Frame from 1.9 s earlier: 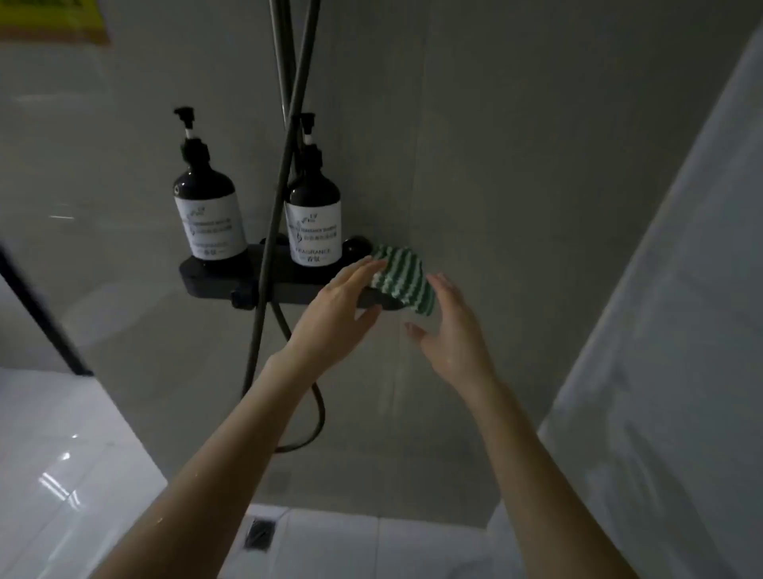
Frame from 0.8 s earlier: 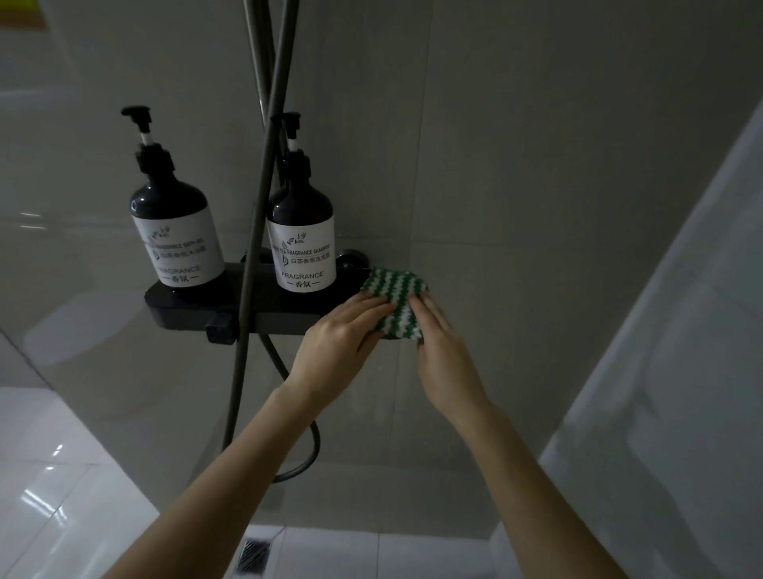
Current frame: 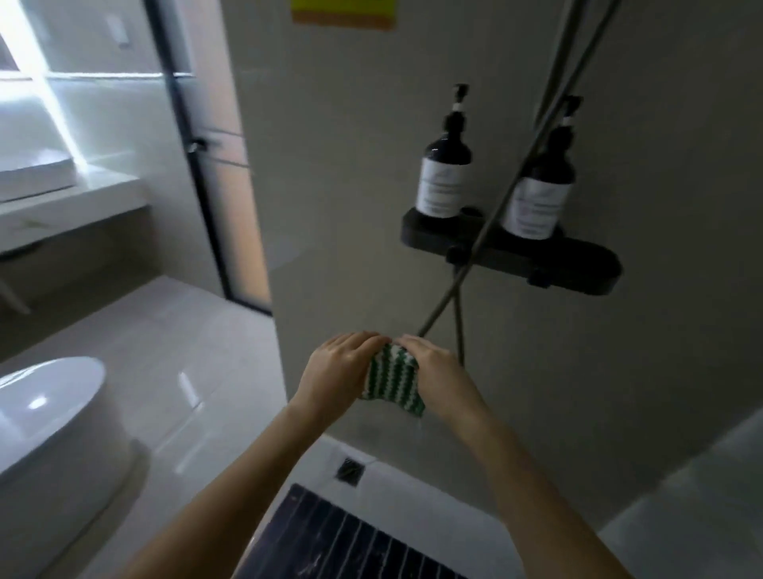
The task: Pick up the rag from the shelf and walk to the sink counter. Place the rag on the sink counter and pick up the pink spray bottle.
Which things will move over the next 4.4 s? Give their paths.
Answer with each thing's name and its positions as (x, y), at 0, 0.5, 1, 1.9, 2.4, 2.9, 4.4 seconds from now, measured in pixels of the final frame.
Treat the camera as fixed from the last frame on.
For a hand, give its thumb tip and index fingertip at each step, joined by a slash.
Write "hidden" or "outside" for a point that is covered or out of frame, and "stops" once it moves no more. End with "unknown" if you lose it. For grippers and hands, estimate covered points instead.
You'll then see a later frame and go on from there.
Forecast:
green and white striped rag: (392, 377) (132, 390) (92, 283) (56, 183) (28, 166) (5, 145) outside
left hand: (378, 375)/(385, 347) (121, 401)/(110, 369) (80, 300)/(64, 273) (49, 190)/(38, 171) (17, 169)/(12, 157) outside outside
right hand: (410, 355)/(395, 329) (129, 382)/(119, 354) (97, 281)/(71, 253) (57, 180)/(46, 165) (30, 164)/(16, 157) (6, 142)/outside outside

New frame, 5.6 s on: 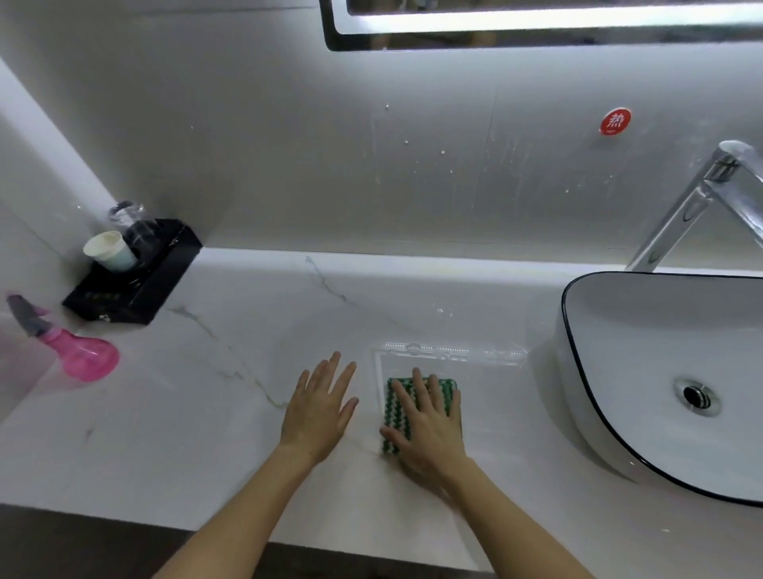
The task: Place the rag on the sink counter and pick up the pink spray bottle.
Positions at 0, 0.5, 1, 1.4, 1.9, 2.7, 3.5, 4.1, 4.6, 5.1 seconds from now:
green and white striped rag: (422, 412) (423, 416) (425, 431) (394, 401) (279, 334) (189, 310) (214, 296) (400, 329) (482, 404) (485, 420)
pink spray bottle: (74, 349) (74, 349) (74, 349) (74, 349) (74, 349) (70, 349) (94, 343) (301, 337) (398, 383) (400, 390)
left hand: (353, 395)/(346, 378) (339, 389)/(332, 385) (331, 378)/(325, 370) (268, 370)/(266, 370) (113, 378)/(92, 342) (69, 340)/(21, 316) (106, 317)/(82, 287) (315, 312)/(297, 273) (415, 357)/(396, 324) (425, 391)/(390, 327)
right hand: (381, 423)/(395, 374) (383, 419)/(403, 382) (404, 425)/(407, 413) (377, 392)/(380, 393) (276, 347)/(275, 323) (193, 300)/(209, 296) (224, 289)/(231, 279) (398, 322)/(398, 305) (466, 408)/(467, 388) (449, 424)/(449, 399)

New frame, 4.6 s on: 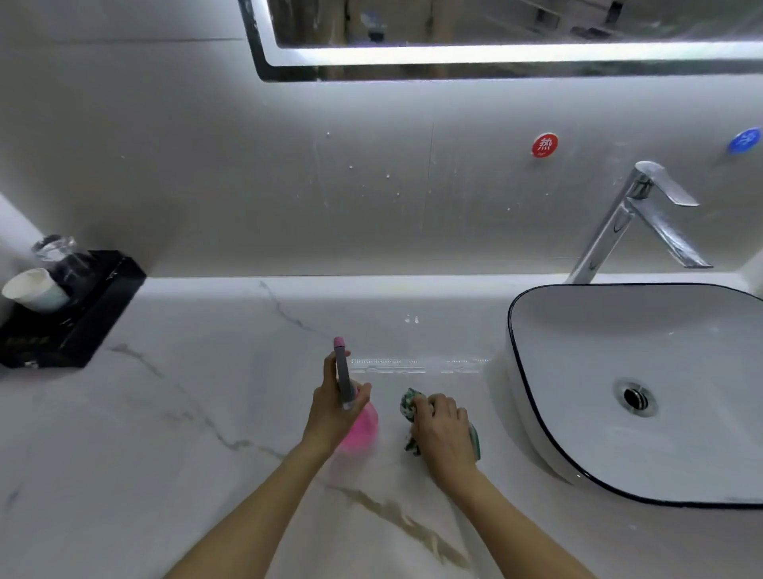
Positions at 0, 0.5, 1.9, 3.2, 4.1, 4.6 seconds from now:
green and white striped rag: (438, 426) (442, 441) (451, 442) (451, 442) (451, 442) (439, 439)
left hand: (369, 384)/(348, 352) (380, 419)/(342, 355) (363, 425)/(351, 395) (361, 422)/(355, 397) (371, 432)/(335, 361) (393, 407)/(377, 360)
right hand: (424, 430)/(423, 410) (409, 447)/(407, 422) (341, 406)/(344, 379) (344, 407)/(337, 387) (363, 414)/(375, 378) (393, 446)/(416, 396)

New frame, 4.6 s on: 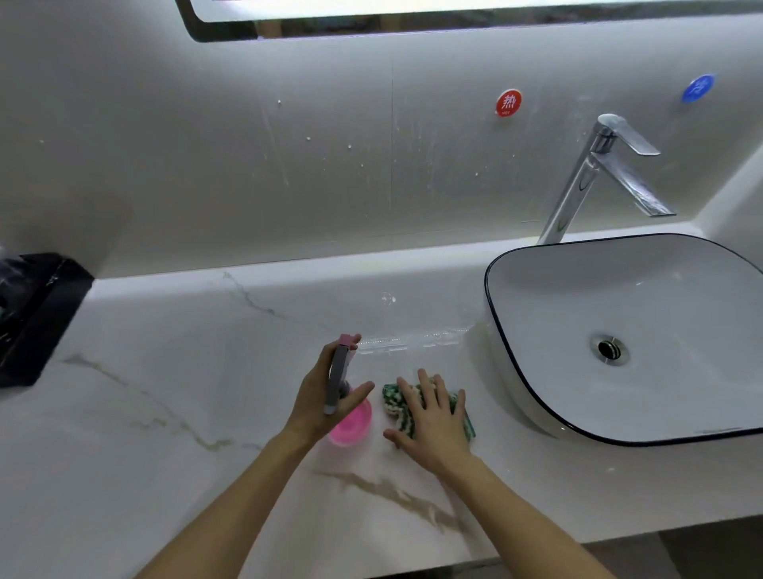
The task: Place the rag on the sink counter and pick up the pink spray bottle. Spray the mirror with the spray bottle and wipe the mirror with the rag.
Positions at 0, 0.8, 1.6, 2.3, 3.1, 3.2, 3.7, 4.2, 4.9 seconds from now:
green and white striped rag: (427, 412) (419, 382) outside hidden outside outside outside outside outside
pink spray bottle: (346, 406) (335, 377) outside hidden outside outside outside outside outside
left hand: (377, 386)/(356, 341) (343, 352)/(344, 321) outside unknown
right hand: (381, 425)/(400, 373) (401, 372)/(404, 355) outside unknown

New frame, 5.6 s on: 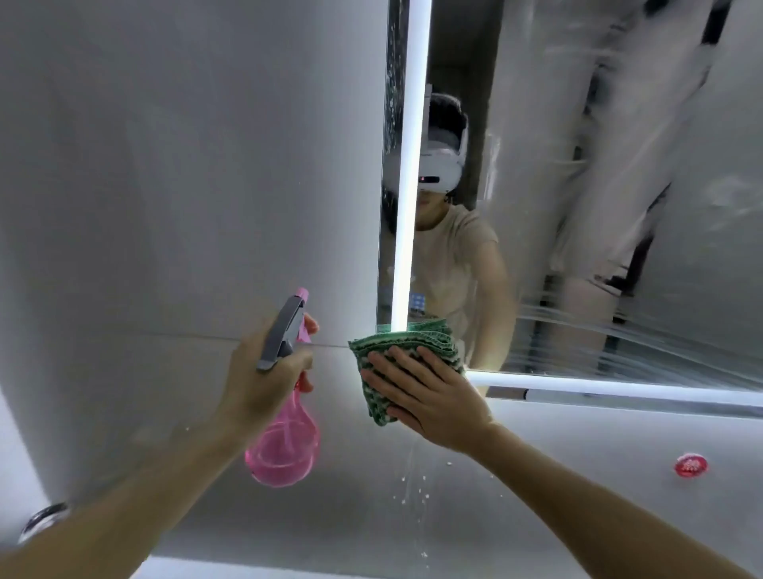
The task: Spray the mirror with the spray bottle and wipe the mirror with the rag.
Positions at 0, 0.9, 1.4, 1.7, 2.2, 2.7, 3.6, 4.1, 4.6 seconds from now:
green and white striped rag: (405, 368) outside outside outside outside (491, 232) (531, 180) outside outside
pink spray bottle: (284, 413) (277, 61) outside outside (298, 70) (362, 367) (441, 253) outside outside
left hand: (300, 355)/(313, 329) outside outside outside outside (374, 284)/(395, 259) (455, 181)/(476, 161) outside outside
right hand: (387, 395)/(367, 362) outside outside outside outside (461, 257)/(448, 208) (516, 206)/(491, 159) outside outside

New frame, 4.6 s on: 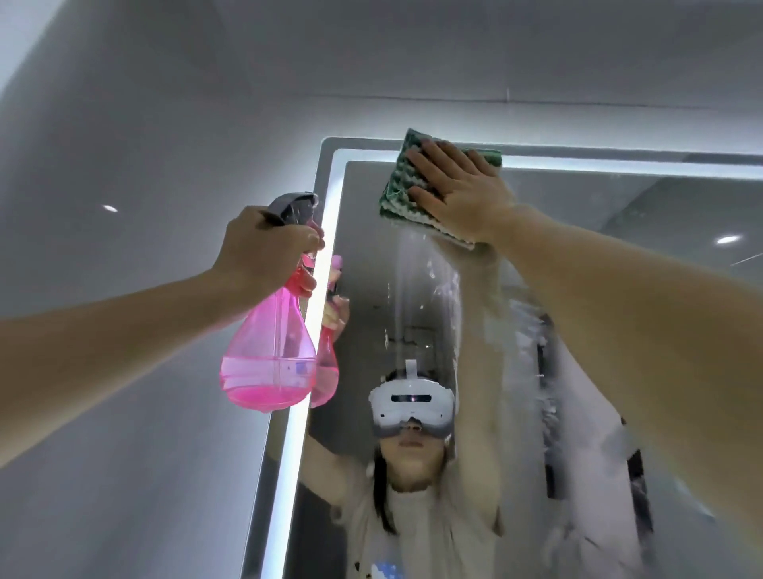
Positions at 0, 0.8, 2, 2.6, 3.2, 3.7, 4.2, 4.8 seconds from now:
green and white striped rag: (439, 187) (317, 223) outside outside outside outside outside outside
pink spray bottle: (273, 330) (115, 386) hidden hidden hidden outside hidden hidden
left hand: (312, 243)/(322, 232) (165, 293)/(182, 242) outside outside outside outside outside outside
right hand: (412, 187)/(411, 147) (282, 238)/(279, 197) outside outside outside outside outside outside

